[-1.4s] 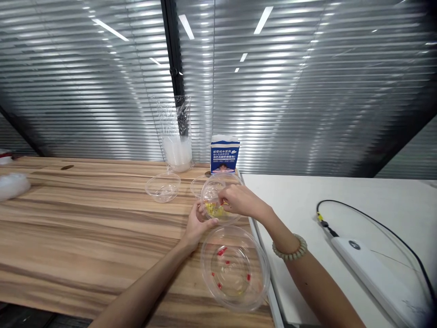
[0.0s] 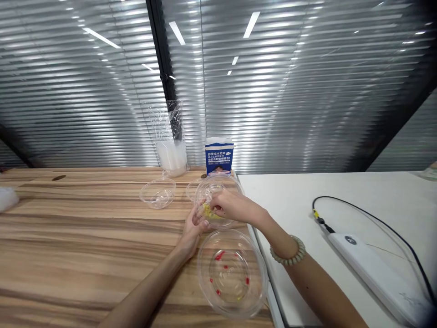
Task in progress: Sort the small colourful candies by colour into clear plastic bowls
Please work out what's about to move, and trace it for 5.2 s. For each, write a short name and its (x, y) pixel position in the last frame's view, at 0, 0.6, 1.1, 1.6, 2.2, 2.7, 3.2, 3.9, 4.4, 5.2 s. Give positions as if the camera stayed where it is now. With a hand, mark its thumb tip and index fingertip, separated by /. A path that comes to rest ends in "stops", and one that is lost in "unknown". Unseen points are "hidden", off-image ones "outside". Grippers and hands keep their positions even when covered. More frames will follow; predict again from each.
right hand: (219, 208)/(217, 216) (217, 212)/(214, 220) (220, 212)/(218, 215) (229, 227)/(221, 231) (227, 204)/(225, 211) (227, 205)/(224, 211) (220, 204)/(220, 208) (224, 217)/(222, 224) (222, 219)/(219, 226) (230, 201)/(230, 210)

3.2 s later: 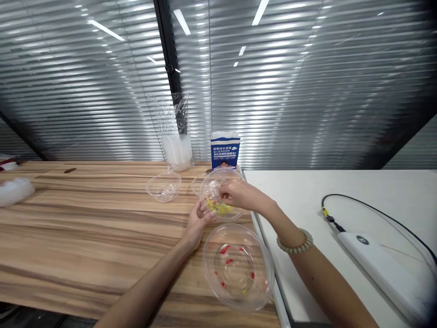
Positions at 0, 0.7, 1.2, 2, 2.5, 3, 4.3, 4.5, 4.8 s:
right hand: (225, 198)/(225, 202) (229, 211)/(227, 218) (227, 213)/(224, 220) (236, 195)/(236, 204) (230, 195)/(230, 200) (230, 196)/(226, 202) (226, 206)/(213, 204) (227, 195)/(209, 189) (222, 199)/(206, 190)

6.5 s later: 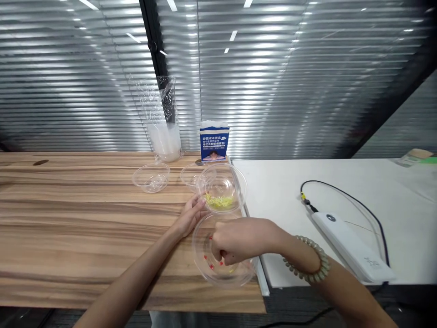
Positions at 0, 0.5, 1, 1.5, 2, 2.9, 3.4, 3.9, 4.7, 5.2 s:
clear plastic bowl of mostly yellow candies: (221, 189) (221, 189) (221, 189) (221, 189) (220, 190) (221, 189) (219, 190) (245, 178) (250, 183) (251, 184)
clear plastic bowl of red candies: (225, 249) (225, 249) (225, 249) (225, 249) (225, 249) (225, 249) (225, 249) (225, 249) (214, 244) (175, 209)
left hand: (205, 200)/(209, 192) (205, 200)/(207, 193) (205, 200)/(207, 193) (205, 200)/(207, 193) (206, 200)/(208, 193) (206, 201)/(209, 194) (205, 199)/(208, 192) (193, 190)/(204, 190) (210, 216)/(214, 202) (169, 193)/(166, 184)
right hand: (229, 260)/(234, 266) (228, 262)/(236, 268) (231, 259)/(237, 268) (227, 255)/(227, 254) (223, 248)/(225, 258) (227, 217)/(225, 223) (237, 181)/(232, 172) (263, 179)/(263, 171) (268, 179)/(270, 173) (268, 180)/(269, 175)

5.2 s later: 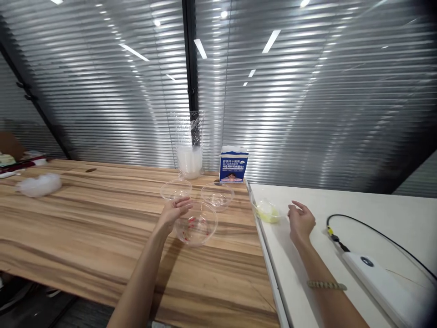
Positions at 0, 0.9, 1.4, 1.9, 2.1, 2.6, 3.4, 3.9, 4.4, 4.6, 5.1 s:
clear plastic bowl of mostly yellow candies: (270, 209) (267, 207) (263, 202) (260, 198) (250, 191) (234, 196) (233, 204) (228, 198) (227, 198) (227, 198) (229, 204)
clear plastic bowl of red candies: (195, 223) (178, 211) stops
clear plastic bowl, nearly empty: (217, 197) (216, 196) (235, 222) (253, 267) (250, 266) (251, 266) (251, 266) (243, 276) (226, 258) stops
left hand: (192, 207)/(189, 199) (220, 224)/(229, 206) (228, 234)/(234, 242) (248, 298)/(240, 267) (238, 290)/(243, 257) (218, 211)/(217, 217) (223, 215)/(218, 220) (219, 212)/(215, 217) (220, 211)/(215, 216) (220, 213)/(216, 217) (223, 216)/(216, 220)
right hand: (289, 207)/(290, 202) (290, 207)/(288, 200) (282, 205)/(277, 201) (273, 205)/(268, 205) (263, 206)/(261, 206) (249, 214)/(245, 212) (254, 209)/(250, 205) (248, 243)/(235, 233) (244, 213)/(241, 210) (229, 206)/(223, 203) (225, 214)/(221, 216)

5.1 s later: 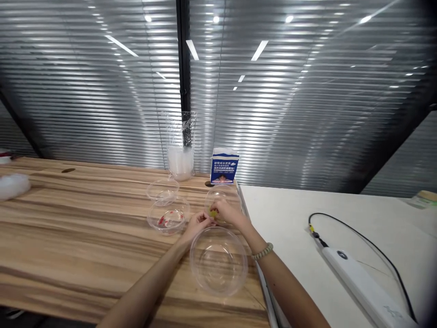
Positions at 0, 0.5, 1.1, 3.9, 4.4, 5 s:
right hand: (217, 216)/(213, 217) (222, 207)/(218, 211) (217, 202)/(217, 203) (214, 222)/(216, 231) (218, 221)/(210, 221) (218, 200)/(213, 201)

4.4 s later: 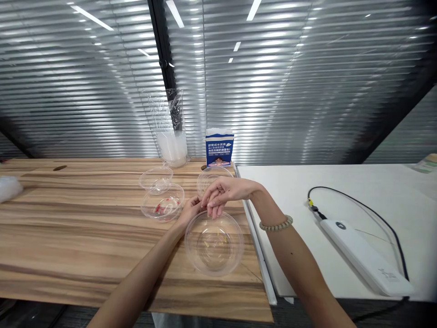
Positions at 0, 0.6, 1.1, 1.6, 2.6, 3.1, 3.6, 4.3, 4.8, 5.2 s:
right hand: (209, 207)/(202, 208) (213, 185)/(207, 187) (216, 173)/(209, 175) (217, 190)/(215, 197) (215, 192)/(209, 195) (208, 204)/(204, 204) (209, 222)/(207, 226) (206, 216)/(199, 216) (219, 191)/(217, 196) (217, 197)/(218, 200)

